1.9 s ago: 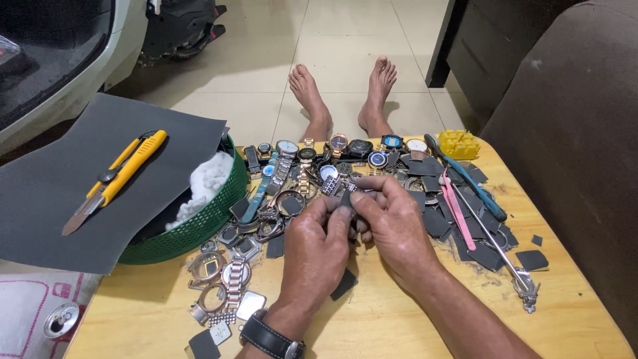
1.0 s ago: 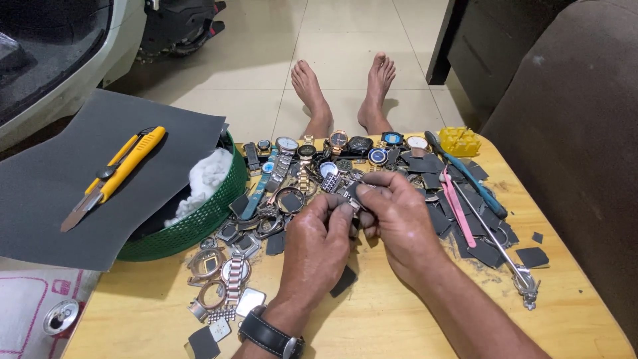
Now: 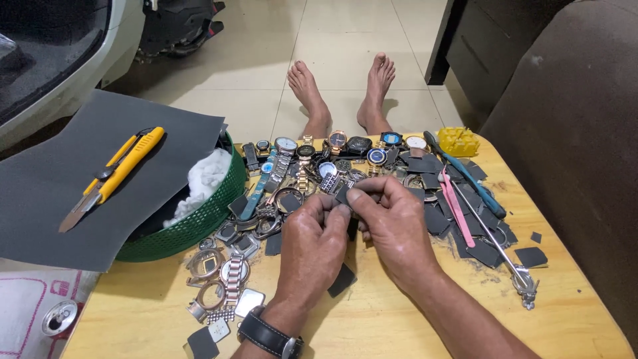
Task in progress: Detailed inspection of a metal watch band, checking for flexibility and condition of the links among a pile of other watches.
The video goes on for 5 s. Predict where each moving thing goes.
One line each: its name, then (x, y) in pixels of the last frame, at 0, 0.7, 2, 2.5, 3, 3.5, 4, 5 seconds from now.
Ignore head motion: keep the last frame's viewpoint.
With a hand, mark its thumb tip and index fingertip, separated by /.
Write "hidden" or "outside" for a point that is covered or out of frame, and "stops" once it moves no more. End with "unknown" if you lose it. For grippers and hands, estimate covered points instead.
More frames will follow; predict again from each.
small dark sandpaper piece: (344, 195) (342, 195) (340, 194) (358, 187) (341, 197) (345, 194) (340, 199) (341, 200)
right hand: (351, 199)/(352, 194) (351, 198)/(348, 194) (347, 199)/(347, 196) (365, 189)/(363, 186) (347, 200)/(348, 195) (353, 196)/(353, 193) (349, 203)/(349, 198) (348, 206)/(351, 196)

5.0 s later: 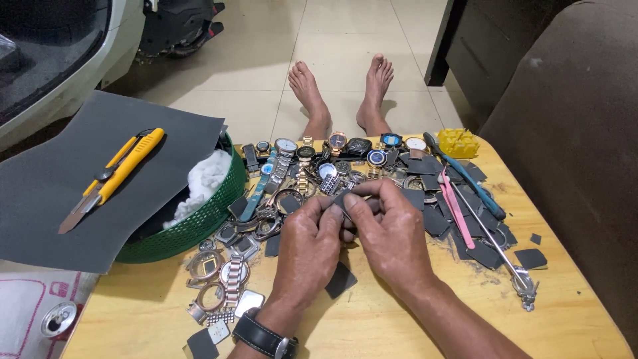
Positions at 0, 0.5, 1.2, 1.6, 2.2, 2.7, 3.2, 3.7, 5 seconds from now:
small dark sandpaper piece: (341, 200) (364, 189) (348, 193) (350, 190) (347, 193) (344, 193) (347, 191) (355, 198) (346, 202)
small silver watch case: hidden (347, 202) (348, 205) (352, 208) (349, 214) (347, 215) (348, 215) (344, 204) (341, 210)
left hand: (341, 212)/(350, 211) (337, 209)/(348, 209) (347, 215)/(357, 219) (350, 218)/(362, 215) (345, 216)/(353, 208) (344, 214)/(352, 209) (343, 212)/(349, 200) stops
right hand: (347, 206)/(351, 196) (372, 187)/(371, 182) (355, 196)/(353, 190) (356, 194)/(356, 190) (351, 199)/(353, 185) (348, 200)/(352, 178) (351, 197)/(352, 192) (359, 192)/(362, 178) (347, 205)/(346, 183)

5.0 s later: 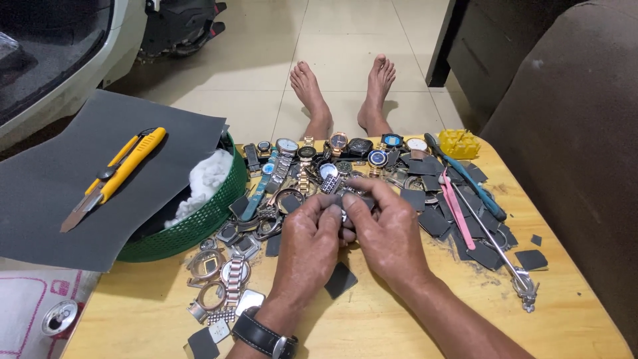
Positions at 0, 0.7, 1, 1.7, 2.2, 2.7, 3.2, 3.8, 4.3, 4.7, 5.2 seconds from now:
left hand: (339, 213)/(350, 204) (336, 212)/(345, 201) (341, 213)/(353, 210) (339, 211)/(348, 206) (341, 211)/(351, 206) (343, 213)/(355, 211) (348, 219)/(362, 218) (352, 220)/(364, 222) (347, 218)/(360, 210) (343, 216)/(355, 204) (336, 208)/(349, 206)
right hand: (348, 205)/(346, 183) (349, 208)/(350, 198) (353, 202)/(355, 194) (349, 204)/(352, 195) (353, 197)/(356, 190) stops

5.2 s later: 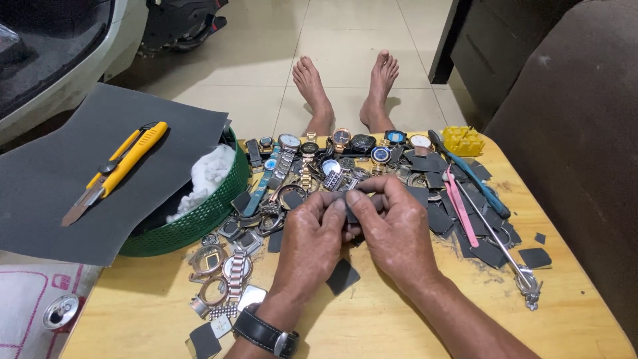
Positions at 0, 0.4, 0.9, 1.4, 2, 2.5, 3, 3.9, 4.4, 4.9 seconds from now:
small dark sandpaper piece: (351, 210) (352, 209) (353, 210) (358, 192) (359, 195) (353, 210) stops
small silver watch case: (345, 204) (345, 204) (346, 204) (353, 207) (352, 204) (259, 207) hidden hidden hidden hidden
left hand: (337, 205)/(351, 203) (339, 206)/(353, 208) (345, 210)/(355, 206) (347, 212)/(359, 210) (345, 210)/(357, 209) (246, 209)/(260, 206) (274, 236)/(282, 231) (266, 244)/(259, 234) (263, 243)/(256, 237) (269, 227)/(266, 235)

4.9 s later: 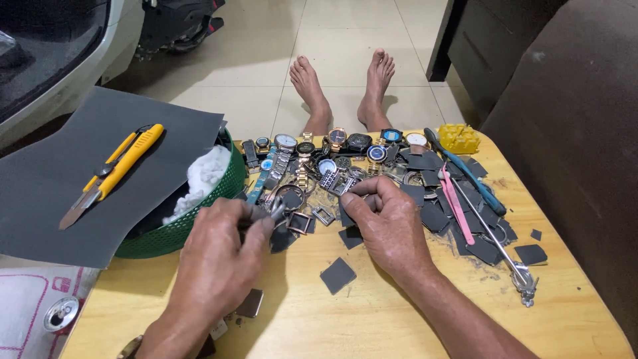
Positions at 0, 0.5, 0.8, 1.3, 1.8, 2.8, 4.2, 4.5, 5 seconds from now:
small dark sandpaper piece: (347, 212) (347, 213) (347, 212) (345, 206) (346, 210) (349, 210) (355, 198) (351, 204) (352, 204)
rectangular silver watch case frame: (267, 214) (260, 217) (260, 213) (328, 210) (336, 212) (343, 211) (353, 214) (347, 208) (348, 208)
left hand: (266, 227)/(263, 236) (247, 220)/(244, 224) (237, 210)/(234, 218) (314, 216)/(322, 219) (325, 205)/(334, 199) (333, 203)/(341, 197) (346, 208)/(353, 201) (335, 202)/(337, 190) (341, 202)/(339, 199)
right hand: (346, 201)/(349, 197) (346, 202)/(349, 197) (347, 201)/(349, 197) (345, 199)/(344, 192) (347, 199)/(345, 197) (351, 197)/(353, 188) (360, 190)/(359, 183) (354, 197)/(353, 190) (354, 194)/(356, 188)

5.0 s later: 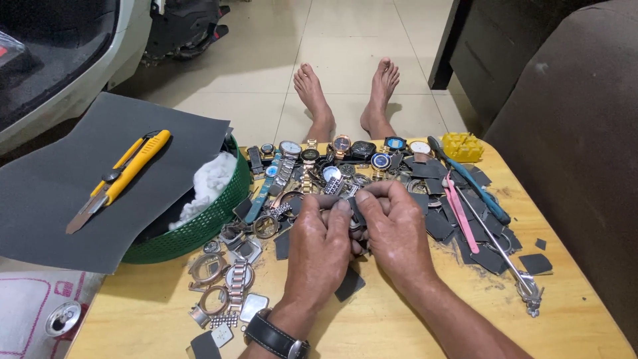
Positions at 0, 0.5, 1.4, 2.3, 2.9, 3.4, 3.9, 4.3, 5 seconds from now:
left hand: (346, 208)/(344, 205) (345, 209)/(355, 203) (343, 208)/(349, 207) (335, 204)/(338, 199) (334, 206)/(334, 197) (350, 209)/(348, 214) (341, 211)/(337, 192) (338, 207)/(347, 205) (335, 208)/(351, 205)

